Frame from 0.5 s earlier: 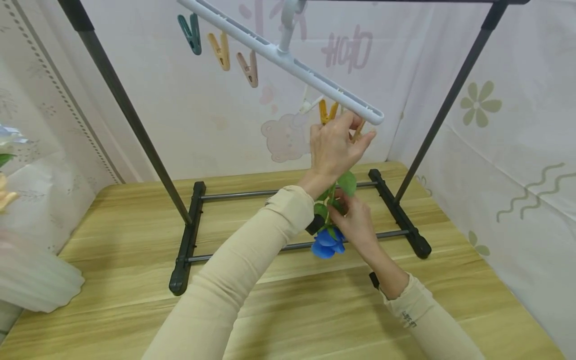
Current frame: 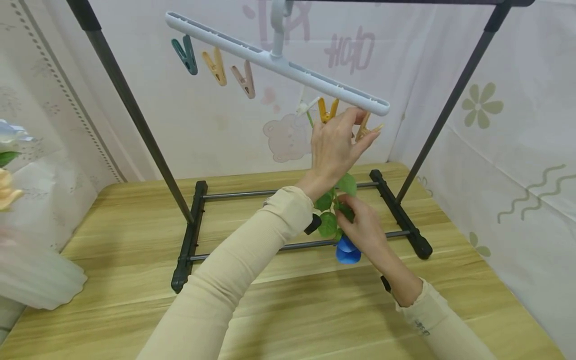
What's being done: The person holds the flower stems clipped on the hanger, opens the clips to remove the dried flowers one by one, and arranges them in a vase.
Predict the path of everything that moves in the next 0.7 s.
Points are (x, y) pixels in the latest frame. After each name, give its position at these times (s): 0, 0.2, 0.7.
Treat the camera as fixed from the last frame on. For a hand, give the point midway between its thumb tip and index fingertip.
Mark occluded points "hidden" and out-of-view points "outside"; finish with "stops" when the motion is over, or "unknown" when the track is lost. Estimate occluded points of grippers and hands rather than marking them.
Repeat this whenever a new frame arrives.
pale blue hanger with colored clips: (277, 64) (274, 66) (289, 72)
left hand: (367, 123) (365, 121) (322, 159)

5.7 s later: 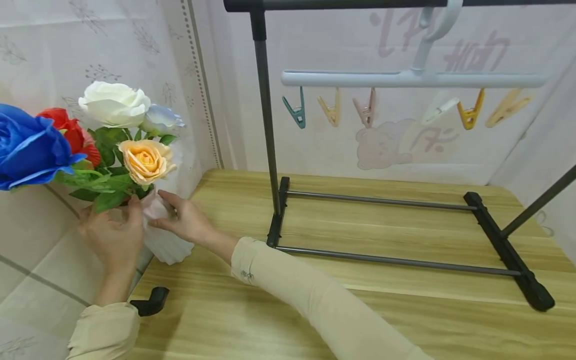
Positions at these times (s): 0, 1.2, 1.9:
blue rose with leafy stem: (49, 160) hidden (112, 194)

